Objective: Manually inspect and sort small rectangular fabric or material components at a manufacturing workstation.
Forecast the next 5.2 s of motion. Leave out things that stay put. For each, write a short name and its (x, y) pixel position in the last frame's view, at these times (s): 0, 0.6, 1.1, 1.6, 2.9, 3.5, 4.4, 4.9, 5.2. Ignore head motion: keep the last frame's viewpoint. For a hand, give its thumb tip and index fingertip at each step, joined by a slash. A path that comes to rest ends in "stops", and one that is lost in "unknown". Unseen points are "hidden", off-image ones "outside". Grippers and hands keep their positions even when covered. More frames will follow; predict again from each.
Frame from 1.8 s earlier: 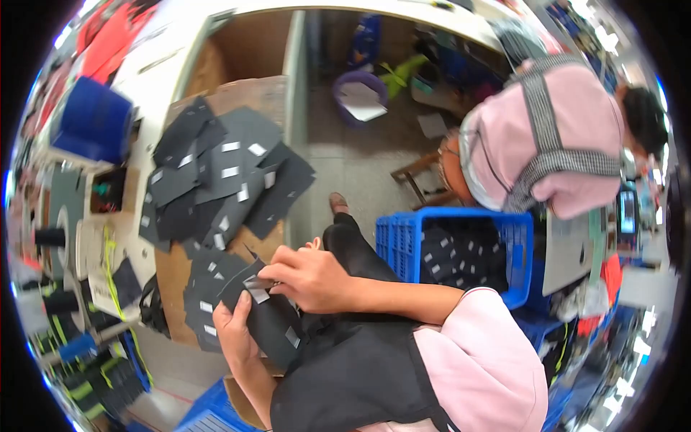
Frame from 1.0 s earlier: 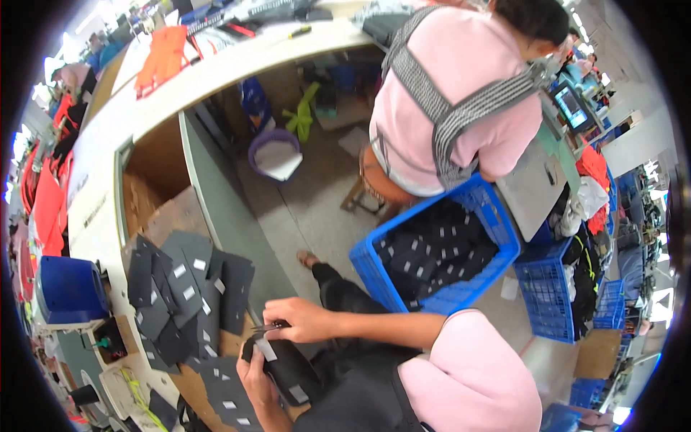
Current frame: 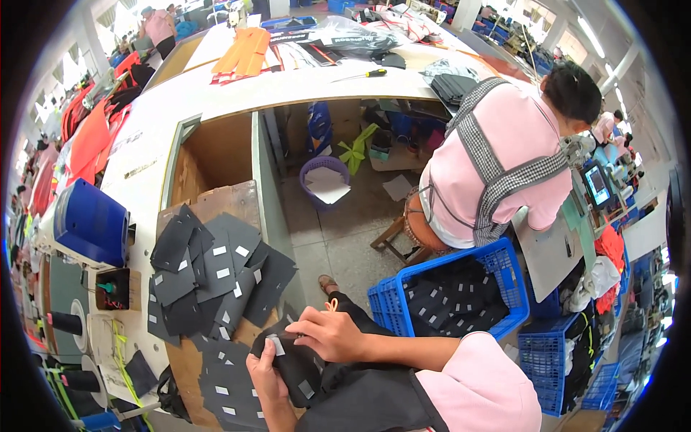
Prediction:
thread snips with orange ribbon: (296, 334) (318, 332) (287, 312) (246, 335) (267, 350) (271, 348) (283, 321) (255, 336) (274, 351)
dark fabric panel with white patches: (294, 365) (270, 360) (255, 351) (264, 371) (279, 379) (280, 378) (240, 346) (275, 379) (272, 379)
left hand: (270, 341)/(276, 336) (261, 340)/(254, 335) (236, 360)/(227, 354) (251, 365)/(241, 351) (250, 358)/(261, 361) (254, 357)/(265, 361) (218, 385)/(216, 371) (269, 366)/(259, 350) (265, 364)/(259, 353)
right hand: (298, 340)/(292, 329) (312, 343)/(310, 352) (282, 326)/(289, 325) (245, 342)/(228, 338) (280, 346)/(264, 344) (282, 345)/(267, 342) (276, 335)/(277, 334) (263, 351)/(250, 338) (279, 355)/(263, 345)

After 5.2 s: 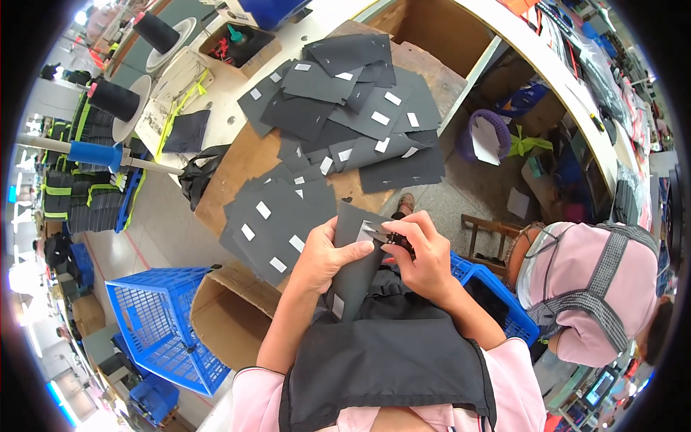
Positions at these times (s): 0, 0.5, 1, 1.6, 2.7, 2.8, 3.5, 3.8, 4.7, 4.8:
thread snips with orange ribbon: (391, 239) (404, 213) (406, 224) (420, 187) (347, 50) (352, 41) (437, 173) (418, 182) (364, 229) (374, 229)
dark fabric panel with white patches: (354, 259) (357, 253) (356, 258) (291, 229) (277, 227) (267, 235) stops
dark fabric panel with white patches: (320, 83) (320, 83) (320, 83) (320, 83) (312, 69) (296, 63) (339, 224) (336, 237) (326, 260) (328, 260)
left hand: (372, 243)/(367, 223) (353, 232)/(350, 219) (349, 224)/(351, 224) (262, 212)/(254, 204) (302, 217)/(268, 208) (292, 198)/(254, 191) (327, 208)/(328, 190) (329, 208)/(322, 201) (331, 223)/(315, 200) (331, 223)/(315, 199)
right hand: (388, 245)/(391, 225) (397, 218)/(389, 217) (392, 231)/(403, 213) (409, 194)/(418, 177) (344, 52)/(350, 49) (342, 45)/(349, 39) (416, 182)/(417, 181) (406, 194)/(411, 181) (370, 238)/(367, 222) (375, 237)/(373, 221)

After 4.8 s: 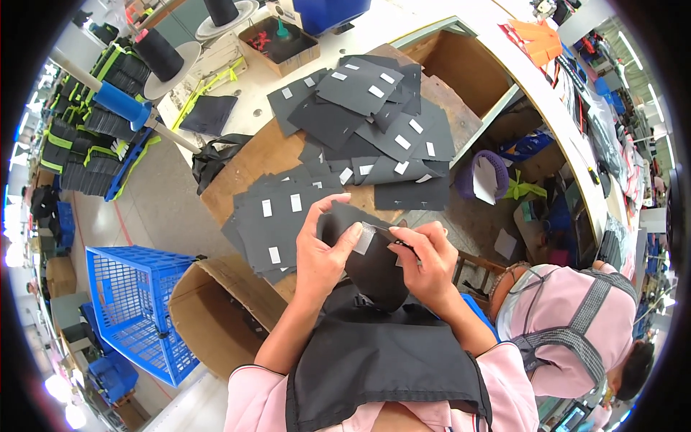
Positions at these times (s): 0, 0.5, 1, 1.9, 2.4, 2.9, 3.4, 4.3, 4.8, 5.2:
thread snips with orange ribbon: (395, 239) (400, 246) (427, 227) (404, 248) (437, 251) (422, 227) (409, 242) (388, 216) (397, 245) (383, 237)
dark fabric panel with white patches: (370, 254) (372, 254) (379, 251) (391, 271) (369, 232) (392, 228) (375, 252) (361, 249) stops
left hand: (358, 227)/(347, 201) (360, 227)/(347, 201) (356, 226)/(350, 207) (375, 233)/(372, 240) (338, 207)/(338, 205) (391, 239)/(349, 165) (377, 236)/(367, 212) (346, 223)/(355, 213) (354, 237)/(354, 228) (360, 243)/(356, 230)
right hand: (394, 246)/(398, 231) (399, 250)/(404, 233) (420, 237)/(426, 215) (406, 259)/(409, 243) (418, 252)/(430, 226) (410, 233)/(413, 222) (403, 248)/(413, 229) (381, 223)/(372, 226) (389, 251)/(395, 231) (384, 245)/(383, 230)

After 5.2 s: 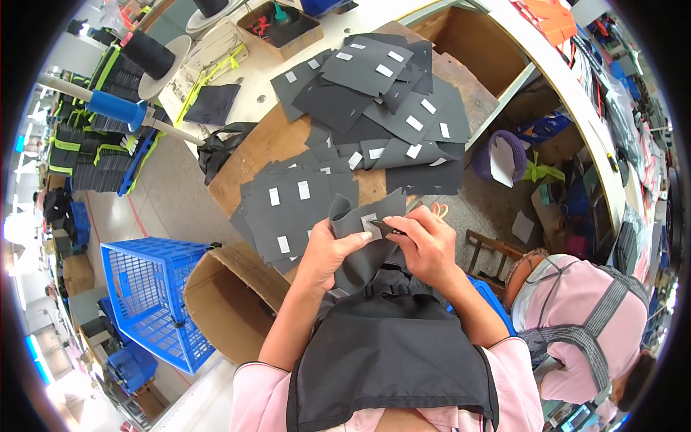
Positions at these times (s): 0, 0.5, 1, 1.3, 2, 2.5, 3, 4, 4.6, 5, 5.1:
thread snips with orange ribbon: (393, 228) (419, 207) (357, 193) (357, 188) (360, 177) (338, 204) (377, 221) hidden (466, 154) (468, 157) (451, 142)
dark fabric panel with white patches: (365, 240) (304, 206) (300, 209) (303, 218) (315, 215) (234, 338) hidden hidden hidden hidden hidden
dark fabric panel with white patches: (366, 64) (366, 64) (366, 64) (366, 64) (366, 64) (366, 64) (366, 64) (364, 77) (350, 86) (361, 77) (357, 81)
neat stack of dark fabric panels: (287, 213) (287, 213) (288, 216) (291, 226) (284, 247) (230, 349) hidden hidden hidden hidden hidden
left hand: (368, 234)/(365, 220) (291, 201)/(271, 184) (279, 217)/(239, 223) (287, 233)/(282, 223) (294, 243)/(272, 235) (242, 356)/(240, 355) (277, 298)/(252, 311) (363, 93)/(345, 69) (359, 112)/(335, 88) (381, 128)/(360, 92) (377, 124)/(357, 86)
right hand: (394, 236)/(392, 220) (409, 212)/(417, 196) (338, 201)/(352, 179) (331, 208)/(338, 188) (348, 188)/(346, 172) (331, 214)/(330, 210) (364, 229)/(364, 233) (444, 174)/(467, 145) (457, 157)/(465, 141) (454, 151)/(454, 147) (441, 138)/(439, 134)

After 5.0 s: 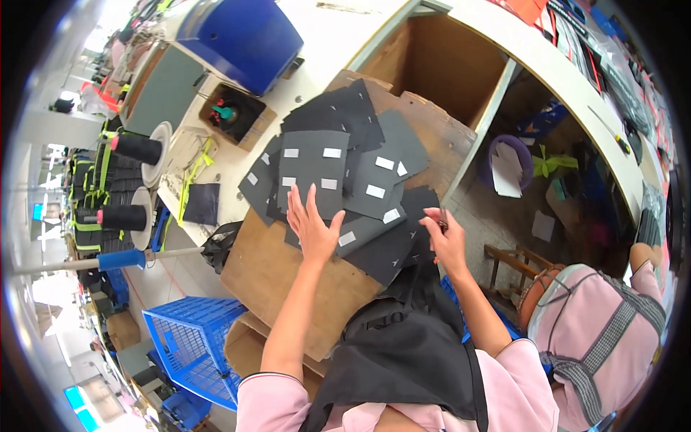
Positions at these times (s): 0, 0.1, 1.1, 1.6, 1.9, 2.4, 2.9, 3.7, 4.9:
thread snips with orange ribbon: (442, 221) (420, 213) (357, 247) (392, 307) (423, 343) (439, 338) (457, 332) (439, 325) (420, 319)
dark fabric panel with white patches: (313, 170) (313, 170) (351, 254) (360, 310) (382, 335) (426, 341) (424, 345) (401, 327) (378, 327)
loose pile of dark fabric panels: (338, 181) (353, 179) stops
left hand: (347, 215)/(315, 187) (344, 208)/(313, 177) (341, 244)/(330, 186) (371, 302)/(375, 292) (404, 334)/(411, 318) (457, 339)/(462, 330) (440, 327)/(443, 322) (402, 307)/(406, 306) (375, 312)/(379, 307)
right hand: (425, 220)/(426, 212) (406, 213)/(406, 205) (356, 246)/(351, 240) (387, 311)/(394, 306) (419, 347)/(424, 343) (465, 355)/(483, 348) (453, 335)/(469, 330) (435, 327)/(442, 324) (408, 323)/(412, 318)

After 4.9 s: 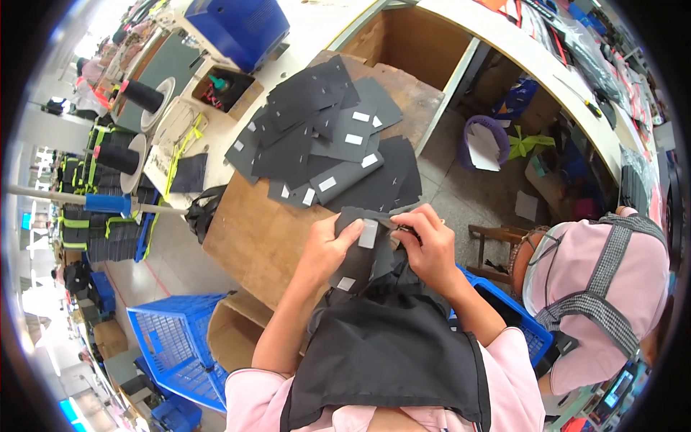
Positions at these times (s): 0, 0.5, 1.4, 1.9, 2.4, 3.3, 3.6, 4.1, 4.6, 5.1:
thread snips with orange ribbon: (404, 228) (421, 230) (483, 281) (474, 302) (461, 325) (477, 395) (460, 403) (482, 345) (426, 281) (423, 259)
dark fabric panel with white patches: (362, 251) (404, 235) (470, 275) (456, 296) (449, 329) (471, 384) (453, 395) (423, 367) (383, 303) (383, 293)
left hand: (356, 227)/(360, 229) (410, 236)/(406, 225) (467, 267)/(472, 266) (458, 284)/(462, 282) (452, 322)/(456, 320) (462, 380)/(466, 387) (448, 393)/(449, 397) (419, 356)/(417, 338) (372, 292)/(373, 284) (365, 262)/(365, 267)
right hand: (393, 237)/(395, 225) (415, 234)/(422, 231) (482, 284)/(491, 279) (471, 304)/(479, 302) (454, 331)/(463, 327) (470, 395)/(484, 389) (453, 405)/(466, 401) (474, 348)/(476, 327) (425, 274)/(421, 256) (412, 268)/(419, 252)

